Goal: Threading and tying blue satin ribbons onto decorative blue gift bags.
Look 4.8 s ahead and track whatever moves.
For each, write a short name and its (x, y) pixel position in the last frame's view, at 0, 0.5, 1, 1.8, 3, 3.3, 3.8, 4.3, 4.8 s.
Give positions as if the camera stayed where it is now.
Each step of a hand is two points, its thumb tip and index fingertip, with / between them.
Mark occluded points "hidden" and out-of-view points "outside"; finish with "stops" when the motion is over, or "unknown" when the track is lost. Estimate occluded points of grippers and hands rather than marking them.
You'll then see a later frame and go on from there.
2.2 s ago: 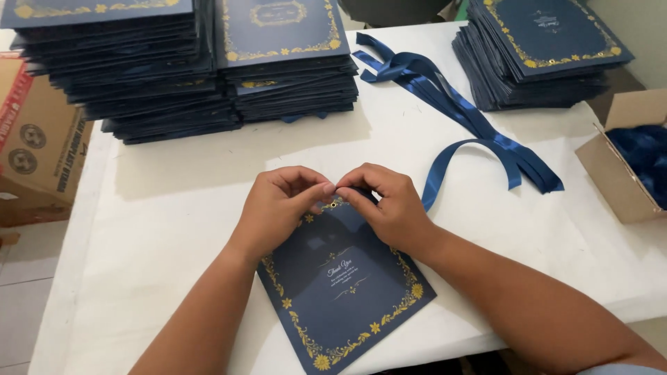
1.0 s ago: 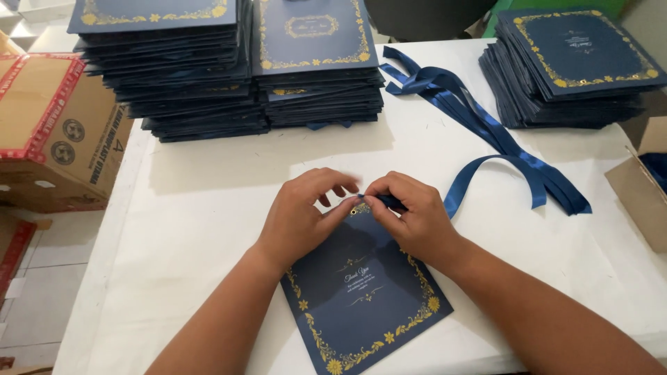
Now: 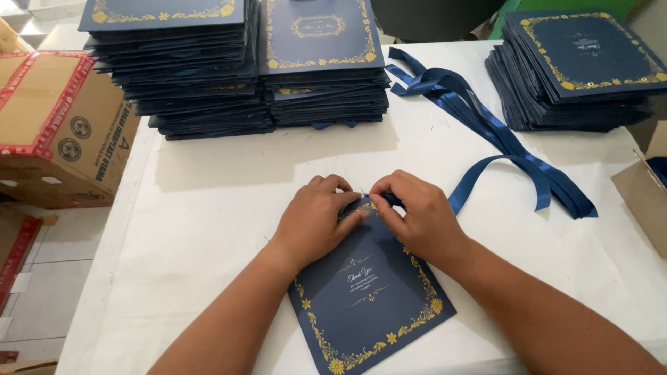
navy gift bag with gold floral border: (361, 279) (357, 282) (364, 282) (373, 286) stops
left hand: (363, 211)/(357, 196) (354, 220)/(349, 205) (333, 211)/(356, 208) (353, 224)/(368, 206) (362, 208)/(360, 209) (357, 195)/(359, 204) (357, 197)/(360, 195) (360, 198)/(364, 192) (362, 206)/(367, 197)
right hand: (372, 192)/(372, 196) (368, 202)/(370, 207) (364, 212)/(370, 216) (364, 223)/(372, 229) (361, 218)/(369, 202) (363, 208)/(363, 201) (364, 203)/(364, 198) (368, 200)/(367, 201) (372, 198)/(367, 197)

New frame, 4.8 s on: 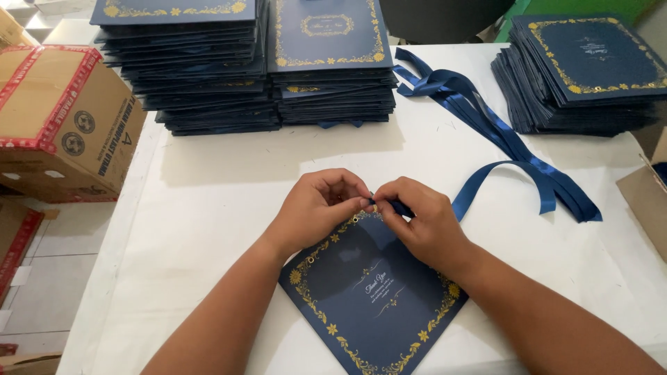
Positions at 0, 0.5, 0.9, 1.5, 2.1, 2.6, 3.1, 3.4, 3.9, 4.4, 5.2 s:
navy gift bag with gold floral border: (374, 284) (374, 284) (374, 284) (374, 284) (374, 286) (375, 284) (378, 285) (376, 286) (378, 288) (350, 267) (354, 281)
blue satin ribbon: (468, 192) (468, 192) (466, 192) (467, 194) (467, 199) (468, 198) (468, 197) (469, 197) (471, 197) (442, 206) (442, 207)
left hand: (369, 205)/(374, 196) (364, 208)/(371, 200) (363, 203)/(370, 194) (370, 197)/(374, 194) (352, 217)/(348, 219) (352, 220)/(368, 212) (366, 222)/(369, 211) (366, 221)/(366, 211) (362, 218)/(361, 207) (306, 175)/(310, 166) (323, 185)/(323, 182)
right hand: (379, 198)/(373, 196) (379, 196)/(376, 201) (374, 198)/(375, 198) (374, 194)/(376, 196) (376, 214)/(379, 218) (374, 212)/(382, 216) (376, 214)/(384, 221) (375, 214)/(381, 219) (371, 215)/(375, 213) (369, 223)/(363, 199) (353, 236)/(353, 198)

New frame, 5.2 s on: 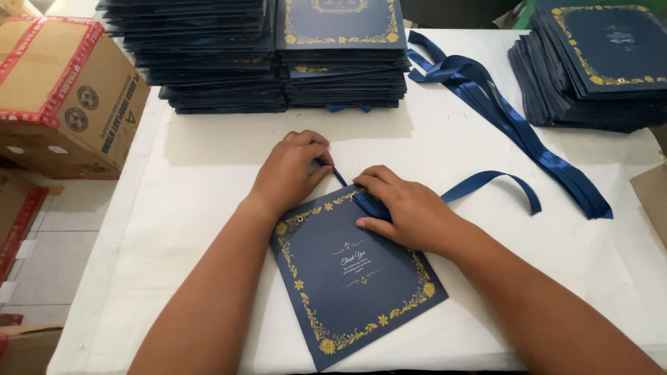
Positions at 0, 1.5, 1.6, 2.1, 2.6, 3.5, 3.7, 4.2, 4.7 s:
navy gift bag with gold floral border: (355, 267) (359, 253) (361, 253) (398, 263) stops
blue satin ribbon: (448, 196) (359, 135) (334, 130) (332, 149) (378, 211) (390, 203) (385, 205) (386, 209) (383, 215)
left hand: (328, 169)/(328, 166) (361, 146)/(356, 147) (346, 131)/(349, 132) (252, 95)/(257, 95) (391, 176)/(386, 168) (384, 175)/(378, 176) (376, 165)/(373, 177) (374, 168)/(376, 164) (380, 176)/(385, 170)
right hand: (357, 221)/(358, 183) (379, 170)/(396, 181) (362, 187)/(372, 170) (387, 202)/(410, 197) (389, 180)/(380, 156) (383, 181)/(384, 152) (379, 183)/(384, 166) (389, 173)/(389, 170) (386, 176)/(382, 178)

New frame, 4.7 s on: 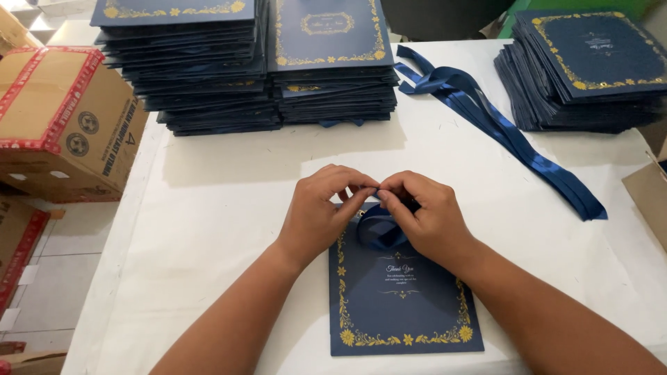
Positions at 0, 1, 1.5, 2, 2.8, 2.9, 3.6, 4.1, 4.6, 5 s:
navy gift bag with gold floral border: (401, 274) (401, 274) (401, 274) (401, 274) (417, 278) (421, 279) (424, 278) (419, 279) (410, 285) (402, 296)
blue satin ribbon: (379, 225) (378, 220) (381, 233) (381, 232) (470, 202) (529, 227) (484, 215) (484, 220) (365, 231) (382, 246)
left hand: (374, 187)/(378, 182) (360, 195)/(371, 191) (364, 196)/(373, 187) (372, 192)/(373, 190) (366, 222)/(358, 218) (368, 227)/(364, 223) (362, 220)/(382, 224) (372, 237)/(382, 231) (329, 184)/(336, 175) (315, 169)/(297, 173)
right hand: (380, 187)/(376, 189) (379, 197)/(377, 193) (376, 195)/(374, 194) (380, 190)/(377, 192) (538, 188)/(539, 188) (435, 226)/(433, 224) (388, 233)/(396, 240) (380, 241)/(389, 243) (352, 250)/(371, 232) (390, 170)/(392, 170)

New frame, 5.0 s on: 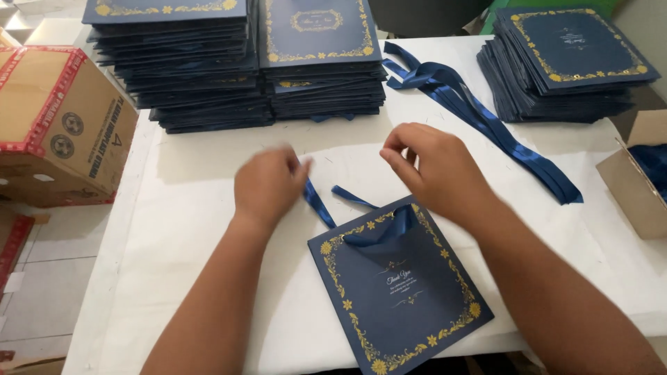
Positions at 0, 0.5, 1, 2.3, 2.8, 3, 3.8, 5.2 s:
navy gift bag with gold floral border: (398, 279) (387, 282) (372, 281) stops
blue satin ribbon: (377, 235) (366, 236) (363, 223) (358, 216) (357, 216) (357, 217) (360, 210) (357, 207)
left hand: (310, 163)/(294, 167) (328, 199)/(316, 198) (354, 222)/(347, 209) (327, 188)/(317, 193) (328, 155)/(304, 154) (328, 147)/(321, 148) (338, 145)/(331, 97) (337, 140)/(341, 132)
right hand: (383, 160)/(386, 161) (372, 186)/(380, 191) (368, 228)/(398, 210) (375, 170)/(382, 176) (371, 148)/(383, 151) (358, 151)/(365, 152) (347, 131)/(351, 135) (333, 149)/(335, 119)

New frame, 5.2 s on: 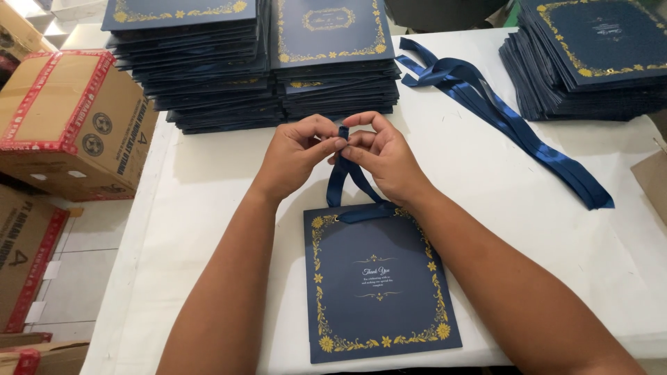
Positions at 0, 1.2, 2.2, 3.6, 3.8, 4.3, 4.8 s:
navy gift bag with gold floral border: (378, 277) (364, 235) (363, 220) (363, 226) (363, 226) (363, 226) (366, 231)
blue satin ribbon: (365, 210) (336, 165) (338, 154) (346, 162) (346, 161) (351, 161) (352, 165)
left hand: (345, 142)/(349, 135) (295, 106)/(290, 113) (324, 157)/(331, 114) (338, 149)/(335, 111) (337, 145)/(332, 109) (344, 146)/(341, 111) (344, 132)/(334, 108)
right hand: (341, 151)/(343, 122) (342, 157)/(334, 165) (341, 150)/(343, 151) (352, 149)/(350, 156) (352, 152)/(348, 153) (354, 142)/(362, 146) (356, 140)/(356, 133)

